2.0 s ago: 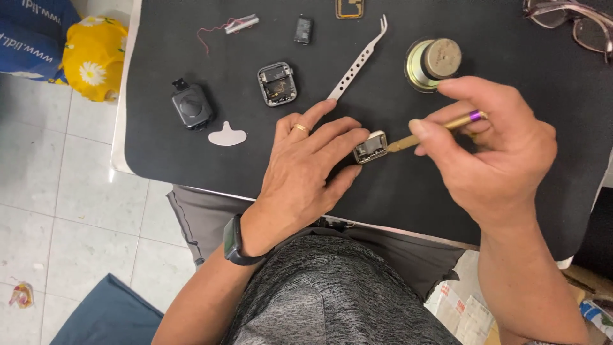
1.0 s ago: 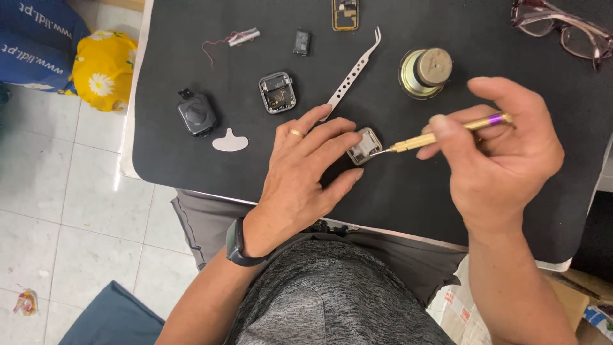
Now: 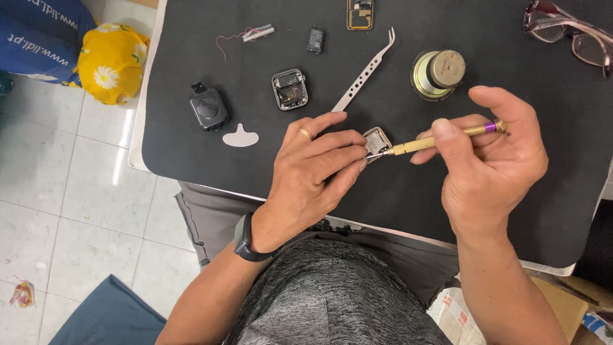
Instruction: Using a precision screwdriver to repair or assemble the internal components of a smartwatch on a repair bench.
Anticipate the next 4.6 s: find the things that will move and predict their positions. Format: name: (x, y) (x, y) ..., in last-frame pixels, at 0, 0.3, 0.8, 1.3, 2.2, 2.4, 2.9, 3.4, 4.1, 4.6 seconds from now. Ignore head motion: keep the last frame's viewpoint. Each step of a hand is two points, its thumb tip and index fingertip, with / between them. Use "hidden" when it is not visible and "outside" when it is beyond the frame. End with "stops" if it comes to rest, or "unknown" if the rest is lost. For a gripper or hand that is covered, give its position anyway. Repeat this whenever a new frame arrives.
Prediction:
gold precision screwdriver with purple band: (440, 139) (445, 141) (445, 144) (446, 144) (518, 125) (532, 111) (525, 109) (523, 106) (517, 102) (520, 98)
left hand: (366, 160)/(367, 155) (370, 161)/(362, 152) (368, 159)/(365, 155) (349, 151)/(353, 156) (406, 89)/(401, 123) (411, 74)/(397, 109) (414, 70)/(402, 102) (414, 72)/(406, 102) (416, 74)/(405, 109) (408, 61)/(411, 98)
right hand: (440, 118)/(470, 93) (444, 121)/(479, 97) (443, 123)/(479, 102) (449, 123)/(487, 98) (514, 102)/(568, 98) (534, 95)/(608, 89) (526, 94)/(594, 86) (526, 93)/(589, 81) (490, 81)/(555, 55) (499, 79)/(566, 55)

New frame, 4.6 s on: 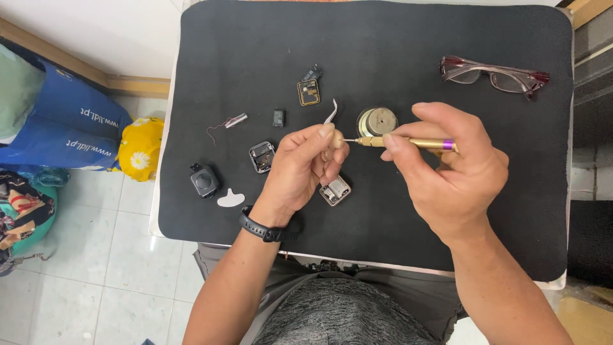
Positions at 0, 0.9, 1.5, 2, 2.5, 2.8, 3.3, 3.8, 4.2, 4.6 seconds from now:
left hand: (329, 126)/(340, 151) (340, 134)/(340, 155) (335, 130)/(344, 151) (330, 127)/(340, 151) (332, 127)/(337, 152) (332, 128)/(335, 150) (333, 128)/(338, 149) (327, 125)/(338, 143) (331, 127)/(338, 147) (331, 128)/(335, 148)

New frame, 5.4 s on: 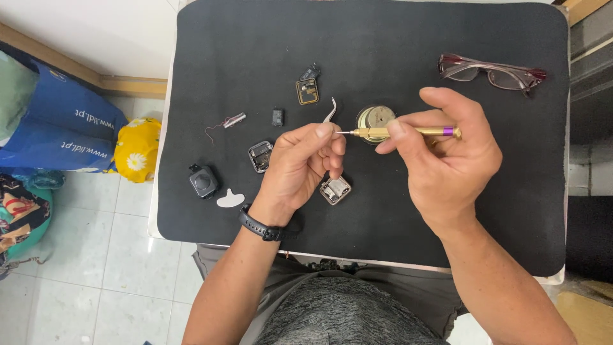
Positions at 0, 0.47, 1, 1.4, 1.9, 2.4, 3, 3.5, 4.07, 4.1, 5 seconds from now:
gold precision screwdriver with purple band: (400, 132) (400, 133) (399, 134) (398, 135) (391, 139) (417, 144) (395, 141) stops
left hand: (328, 128)/(339, 146) (328, 127)/(334, 143) (330, 127)/(338, 140) (330, 128)/(337, 138) (324, 124)/(330, 142) (329, 135)/(334, 146) (347, 173)/(350, 166) (342, 168)/(350, 169) (343, 171)/(350, 171) (343, 172)/(350, 171) (351, 196)/(342, 172)
right hand: (394, 120)/(423, 97) (394, 121)/(422, 98) (392, 122)/(418, 99) (391, 124)/(418, 99) (386, 128)/(413, 109) (409, 134)/(434, 116) (396, 128)/(402, 119) stops

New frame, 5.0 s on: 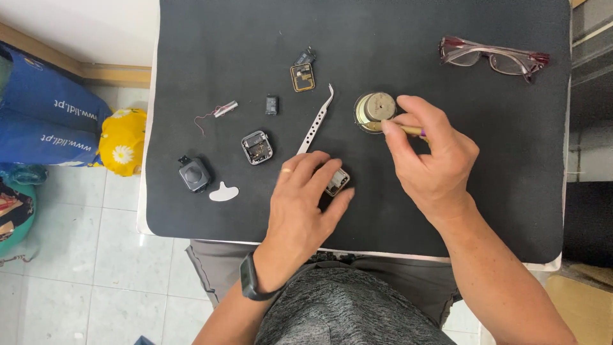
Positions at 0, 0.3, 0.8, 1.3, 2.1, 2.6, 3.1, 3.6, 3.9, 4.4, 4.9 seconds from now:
gold precision screwdriver with purple band: (396, 127) (398, 127) (396, 127) (399, 127) (405, 134) (397, 187) (377, 189) (379, 183) (380, 184) (374, 186) (373, 186)
open smartwatch case with silver interior: (335, 181) (333, 181) (332, 185) (334, 187) (333, 183) (318, 182) (317, 183) (311, 183) stops
left hand: (349, 188)/(340, 163) (340, 194)/(327, 164) (337, 193)/(327, 167) (337, 191)/(329, 168) (341, 195)/(327, 167) (342, 195)/(322, 167) stops
right hand: (395, 115)/(402, 103) (397, 114)/(407, 101) (395, 115)/(403, 100) (398, 114)/(406, 101) (398, 124)/(419, 103) (396, 178)/(418, 162) (375, 183)/(392, 171) (377, 173)/(390, 162) (377, 172)/(391, 162) (373, 178)/(385, 167) (372, 178)/(383, 167)

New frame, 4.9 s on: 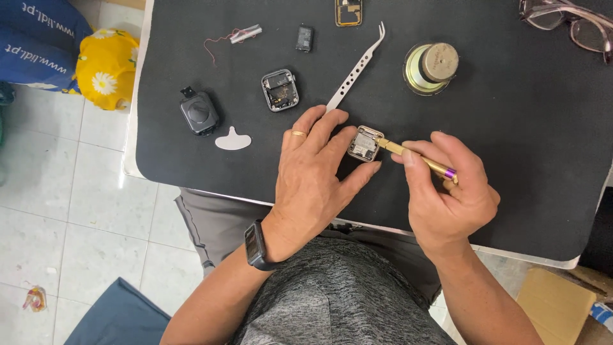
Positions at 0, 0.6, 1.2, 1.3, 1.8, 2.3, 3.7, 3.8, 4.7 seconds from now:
gold precision screwdriver with purple band: (415, 157) (417, 155) (419, 155) (419, 154) (422, 153) (421, 157) (409, 162) (409, 162) (428, 158)
left hand: (376, 160)/(354, 132) (374, 162)/(361, 130) (374, 162)/(357, 126) (374, 161)/(357, 126) (374, 162)/(356, 126) (375, 160)/(352, 130) (375, 161)/(351, 134) (374, 161)/(352, 133) (363, 145)/(362, 139)
right hand: (413, 148)/(435, 136) (416, 144)/(435, 134) (418, 143)/(438, 131) (417, 142)/(437, 131) (422, 138)/(438, 129) (423, 142)/(438, 136) (408, 150)/(418, 156) (406, 154)/(422, 155) (439, 152)/(445, 144)

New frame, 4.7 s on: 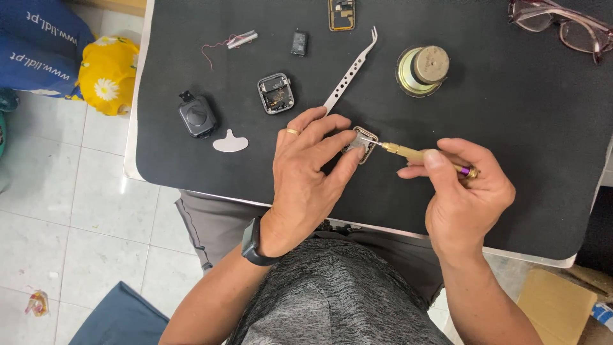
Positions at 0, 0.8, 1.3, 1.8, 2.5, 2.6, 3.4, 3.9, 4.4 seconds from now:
gold precision screwdriver with purple band: (422, 158) (421, 161) (423, 160) (423, 160) (442, 159) (436, 151) (426, 148) (422, 148) (424, 140)
right hand: (433, 152)/(438, 144) (431, 153)/(436, 148) (434, 152)/(440, 142) (434, 152)/(441, 142) (464, 133)/(450, 128) (462, 118)/(438, 116) (446, 114)/(424, 112) (441, 115)/(421, 112) (407, 121)/(411, 96)

